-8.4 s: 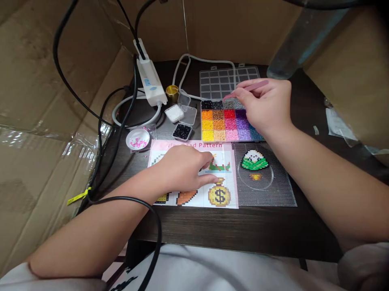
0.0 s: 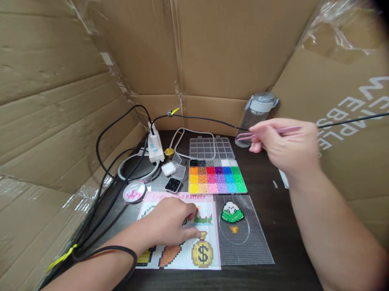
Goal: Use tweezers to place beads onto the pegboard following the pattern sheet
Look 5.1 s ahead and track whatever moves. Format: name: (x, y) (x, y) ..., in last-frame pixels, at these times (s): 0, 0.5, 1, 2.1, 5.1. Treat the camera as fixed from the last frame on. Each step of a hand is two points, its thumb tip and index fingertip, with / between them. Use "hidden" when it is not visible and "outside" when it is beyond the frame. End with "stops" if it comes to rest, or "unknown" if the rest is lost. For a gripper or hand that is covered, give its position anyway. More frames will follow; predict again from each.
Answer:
pink tweezers: (270, 133) (246, 144) (246, 148) (240, 147) (251, 146)
right hand: (251, 122)/(248, 131) (247, 128)/(242, 142) (245, 134)/(243, 146) (235, 145)/(237, 145) (247, 138)/(247, 141)

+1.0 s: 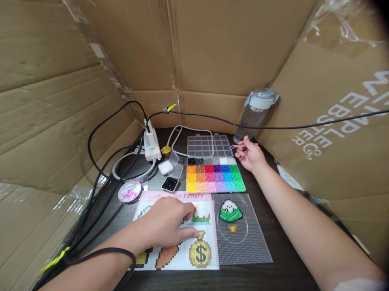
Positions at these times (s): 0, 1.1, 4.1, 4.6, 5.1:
right hand: (244, 131)/(241, 143) (234, 143)/(236, 143) (246, 135)/(245, 139) (248, 137)/(246, 140) (252, 134)/(245, 138)

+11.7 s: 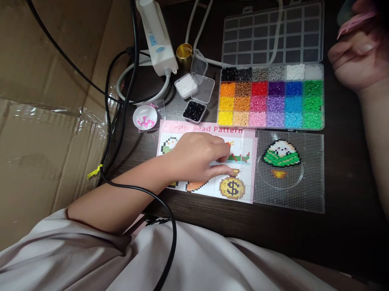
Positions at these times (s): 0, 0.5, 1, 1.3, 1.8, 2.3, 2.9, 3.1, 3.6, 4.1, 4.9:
pink tweezers: hidden hidden (356, 25) (350, 28) (351, 26) (350, 25) (357, 16) (355, 17) (354, 19) (359, 15) (367, 15)
left hand: (240, 175)/(219, 163) (239, 176)/(219, 163) (238, 174)/(218, 163) (234, 181)/(215, 166) (233, 180)/(214, 166) (229, 180)/(214, 166) (229, 177)/(214, 164) (228, 177)/(214, 165) (231, 177)/(215, 164) (232, 175)/(215, 164) (233, 172)/(219, 164)

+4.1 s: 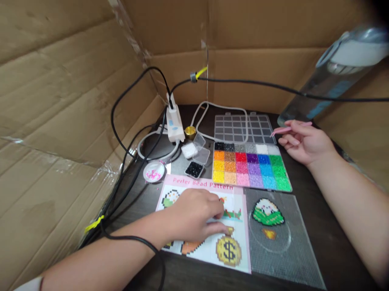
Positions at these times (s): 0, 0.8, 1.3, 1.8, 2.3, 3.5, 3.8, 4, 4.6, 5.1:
pink tweezers: (291, 128) (296, 127) (296, 127) (301, 123) (307, 121) (277, 124) (268, 133) (258, 140) (254, 145) (253, 146)
left hand: (232, 237)/(216, 222) (234, 234)/(220, 223) (233, 234)/(221, 222) (231, 234)/(219, 223) (231, 236)/(219, 224) (230, 230)/(217, 225) (228, 225)/(217, 225) (228, 224)/(215, 224) (225, 230)/(213, 227) (226, 227)/(213, 226)
right hand: (285, 124)/(288, 126) (293, 121)/(290, 127) (292, 123)/(293, 125) (315, 103)/(295, 119) (320, 103)/(307, 111) (272, 117)/(259, 126) (257, 130)/(249, 139) (247, 138)/(240, 148) (244, 144)/(236, 151) (244, 145)/(235, 152)

